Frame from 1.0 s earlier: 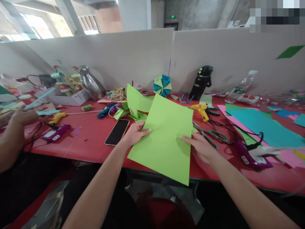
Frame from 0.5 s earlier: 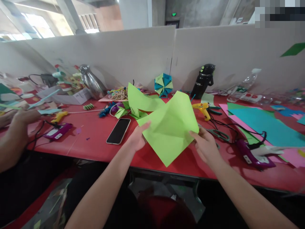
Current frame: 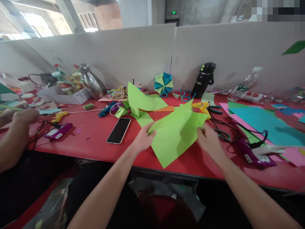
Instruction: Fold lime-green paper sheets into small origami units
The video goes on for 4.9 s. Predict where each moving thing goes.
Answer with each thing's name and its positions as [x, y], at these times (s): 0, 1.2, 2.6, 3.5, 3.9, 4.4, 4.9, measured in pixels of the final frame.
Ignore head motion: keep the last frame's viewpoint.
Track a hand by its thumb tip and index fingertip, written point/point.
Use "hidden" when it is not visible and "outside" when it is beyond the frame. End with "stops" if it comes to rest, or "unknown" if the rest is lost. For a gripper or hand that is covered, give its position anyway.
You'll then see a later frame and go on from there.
lime-green paper sheet: [176, 132] [183, 142] [184, 151] [181, 159] [179, 159] [176, 159] [174, 159]
left hand: [159, 132]/[160, 123] [169, 131]/[169, 130] [172, 141]/[171, 136] [168, 146]/[168, 143] [165, 147]/[166, 143] [162, 147]/[163, 142] [161, 146]/[162, 142]
right hand: [195, 129]/[193, 127] [189, 129]/[190, 124] [190, 129]/[190, 123] [208, 120]/[211, 122] [209, 122]/[214, 125] [212, 123]/[213, 123] [210, 125]/[212, 125]

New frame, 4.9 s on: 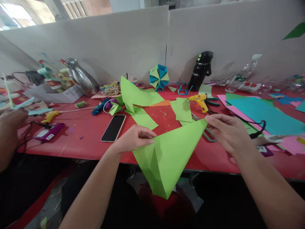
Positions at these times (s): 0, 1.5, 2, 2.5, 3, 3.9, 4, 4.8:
lime-green paper sheet: [169, 155] [170, 157] [168, 156] [168, 156] [169, 156] [168, 142] [168, 142] [158, 128]
left hand: [155, 143]/[157, 138] [165, 151]/[161, 148] [161, 148]/[159, 146] [160, 147]/[160, 144] [159, 147]/[159, 144] [157, 132]/[154, 129] [157, 132]/[153, 128] [145, 122]/[140, 117]
right hand: [205, 118]/[208, 118] [205, 118]/[207, 118] [205, 118]/[206, 118] [204, 118]/[206, 118] [205, 116]/[205, 117] [182, 128]/[185, 120] [182, 129]/[183, 121] [176, 133]/[178, 132]

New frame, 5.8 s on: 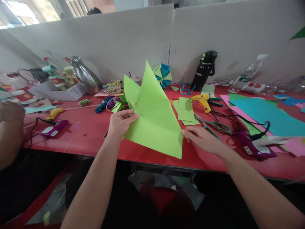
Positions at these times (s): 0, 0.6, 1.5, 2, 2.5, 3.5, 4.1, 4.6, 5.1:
lime-green paper sheet: [153, 119] [178, 152] [178, 160] [175, 146] [173, 141] [169, 136] [168, 135] [161, 126] [160, 125]
left hand: [141, 114]/[136, 112] [167, 141]/[165, 137] [168, 146]/[166, 142] [164, 137]/[161, 133] [161, 133]/[157, 130] [158, 129]/[155, 126] [154, 125]/[149, 121] [149, 122]/[144, 117] [146, 118]/[141, 115]
right hand: [182, 131]/[189, 139] [184, 125]/[184, 120] [208, 109]/[211, 110] [181, 130]/[180, 127] [191, 120]/[187, 120] [178, 133]/[176, 134] [181, 130]/[186, 134] [181, 134]/[181, 133] [181, 133]/[182, 134]

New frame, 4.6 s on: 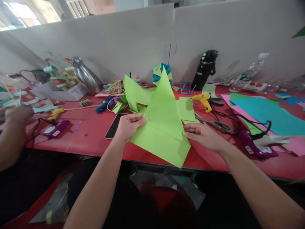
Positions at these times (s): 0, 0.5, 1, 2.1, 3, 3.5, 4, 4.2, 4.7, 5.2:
lime-green paper sheet: [162, 126] [161, 125] [159, 121] [182, 162] [181, 153] [179, 153] [178, 149] [176, 145] [172, 136] [165, 130]
left hand: [149, 122]/[144, 117] [146, 118]/[142, 115] [145, 116]/[139, 113] [171, 144]/[169, 141] [169, 142]/[166, 137] [168, 141]/[165, 137] [165, 135]/[161, 131] [163, 133]/[160, 131] [158, 127]/[154, 125] [150, 122]/[145, 117]
right hand: [182, 134]/[182, 132] [182, 133]/[182, 133] [183, 132]/[185, 137] [191, 120]/[189, 118] [185, 129]/[182, 123] [203, 109]/[198, 113] unknown

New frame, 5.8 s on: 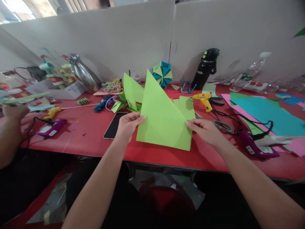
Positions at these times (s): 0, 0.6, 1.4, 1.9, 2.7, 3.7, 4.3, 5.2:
lime-green paper sheet: [162, 118] [177, 144] [171, 167] [191, 159] [198, 153] [172, 136] [174, 108] [169, 126]
left hand: [147, 117]/[144, 115] [161, 156]/[153, 165] [174, 145]/[175, 147] [158, 148]/[159, 149] [140, 129]/[140, 127] [140, 130]/[138, 134] [166, 139]/[164, 131] [146, 117]/[147, 117]
right hand: [185, 124]/[187, 130] [192, 125]/[191, 128] [182, 143]/[180, 145] [202, 133]/[200, 134] [210, 129]/[209, 128] [210, 123]/[210, 123] [190, 122]/[187, 120] [188, 126]/[188, 125]

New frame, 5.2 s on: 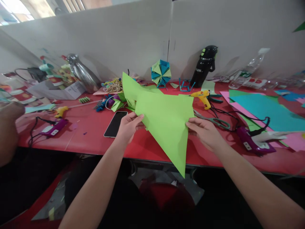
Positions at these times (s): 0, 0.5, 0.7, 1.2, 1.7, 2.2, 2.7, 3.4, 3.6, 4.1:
lime-green paper sheet: [168, 123] [171, 126] [173, 130] [176, 142] [172, 141] [195, 138] [201, 131] [176, 136] [172, 140] [174, 135]
left hand: [145, 115]/[146, 115] [146, 117]/[144, 113] [146, 117]/[144, 114] [139, 115]/[144, 118] [151, 123]/[148, 112] [165, 127]/[165, 124] [174, 139]/[177, 130] [155, 123]/[164, 116] [158, 122]/[166, 115] [153, 118]/[156, 120]
right hand: [186, 123]/[186, 123] [187, 122]/[184, 117] [186, 124]/[183, 118] [193, 126]/[186, 124] [193, 127]/[186, 125] [166, 150]/[162, 128] [204, 110]/[204, 107] unknown

